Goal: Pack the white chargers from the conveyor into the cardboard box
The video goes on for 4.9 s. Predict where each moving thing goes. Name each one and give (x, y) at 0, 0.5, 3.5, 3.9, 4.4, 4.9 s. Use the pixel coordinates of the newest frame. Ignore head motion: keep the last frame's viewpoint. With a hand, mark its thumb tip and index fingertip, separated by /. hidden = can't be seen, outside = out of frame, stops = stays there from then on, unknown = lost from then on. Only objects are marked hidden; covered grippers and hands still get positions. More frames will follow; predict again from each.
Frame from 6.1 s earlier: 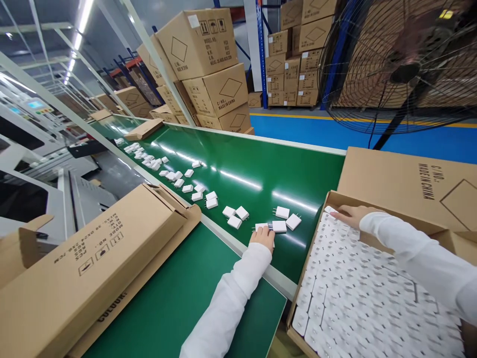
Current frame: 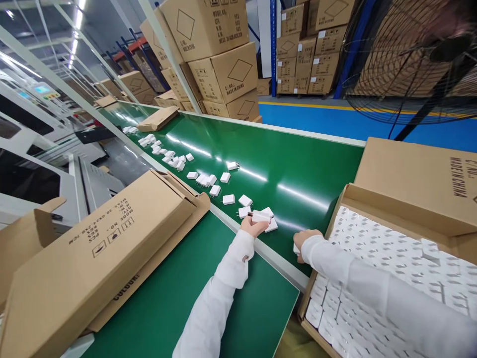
bunch of white chargers: (299, 252) (335, 268) (365, 218) hidden hidden hidden
bunch of white chargers: (263, 218) (274, 222) hidden hidden hidden hidden
white charger: (244, 212) (244, 212) (244, 212) (244, 212) (291, 226) (291, 228)
white charger: (229, 199) (229, 199) (229, 199) (229, 199) (266, 224) (273, 227)
left hand: (268, 223)/(265, 218) (278, 237)/(277, 223) (366, 195)/(367, 193) (289, 251)/(289, 232) (260, 235)/(261, 218) (272, 236)/(274, 222)
right hand: (303, 260)/(297, 249) (327, 281)/(318, 252) (383, 206)/(366, 204) (349, 209)/(344, 201) (297, 233)/(298, 225) (292, 235)/(286, 220)

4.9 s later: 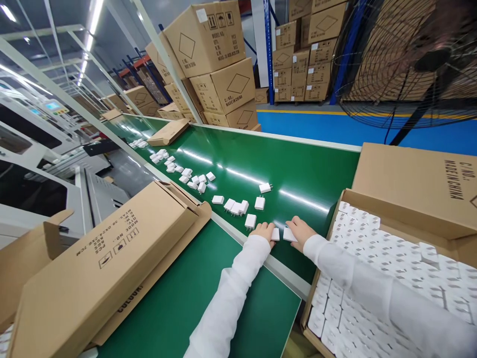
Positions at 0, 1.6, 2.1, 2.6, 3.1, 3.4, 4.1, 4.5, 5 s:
white charger: (290, 235) (459, 215) hidden hidden hidden hidden hidden hidden hidden
white charger: (274, 234) (391, 239) hidden hidden hidden hidden hidden hidden hidden
white charger: (250, 221) (250, 221) (250, 221) (250, 221) (286, 238) (292, 244) (373, 276) (421, 258) hidden
bunch of white chargers: (259, 203) (259, 203) (259, 203) (259, 203) (294, 210) (301, 223) (421, 277) (472, 275) outside
left hand: (274, 243)/(274, 229) (395, 263)/(376, 223) (418, 232)/(404, 228) (364, 209)/(360, 206) (292, 244)/(278, 234) (293, 249)/(284, 238) (343, 282)/(353, 260) (370, 268)/(383, 241) (366, 199)/(368, 200)
right hand: (293, 241)/(286, 227) (420, 235)/(414, 215) (425, 233)/(405, 230) (372, 197)/(368, 200) (293, 206)/(292, 200) (294, 226)/(290, 221) (370, 280)/(357, 258) (407, 287)/(394, 257) (469, 240)/(448, 233)

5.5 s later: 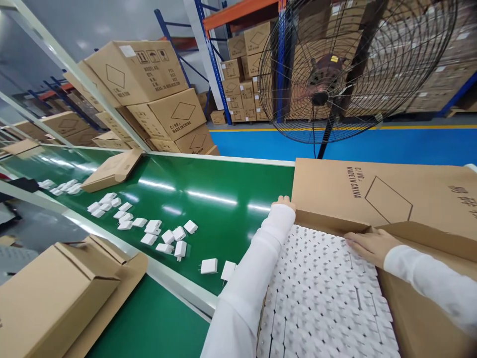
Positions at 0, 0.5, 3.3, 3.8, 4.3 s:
bunch of white chargers: (229, 271) (229, 271) (248, 342) (296, 229) hidden
bunch of white chargers: (179, 281) (179, 281) outside (305, 261) (320, 223)
left hand: (288, 215)/(293, 209) (251, 232)/(254, 224) outside/(244, 336) (301, 249)/(285, 218) (310, 216)/(310, 212)
right hand: (349, 240)/(347, 242) (262, 267)/(253, 262) (273, 317)/(260, 332) unknown

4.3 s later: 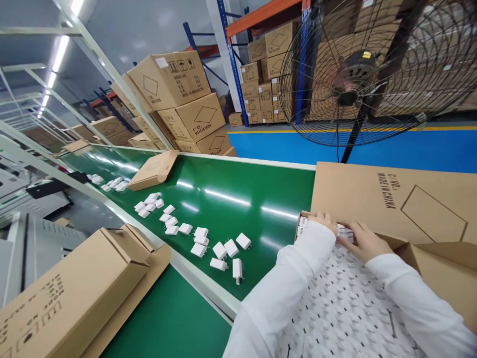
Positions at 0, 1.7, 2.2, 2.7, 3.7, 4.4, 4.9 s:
bunch of white chargers: (225, 250) (225, 250) (230, 267) (234, 280) outside (337, 281) (373, 237)
bunch of white chargers: (243, 242) (250, 255) (252, 257) (253, 259) (331, 337) (379, 276) (380, 242)
left hand: (333, 226)/(334, 221) (225, 253)/(232, 250) (241, 259)/(245, 258) (239, 260)/(240, 249) (260, 291)/(297, 330) (326, 251)/(330, 260) (372, 248)/(368, 233)
right hand: (338, 231)/(341, 225) (250, 264)/(251, 251) unknown

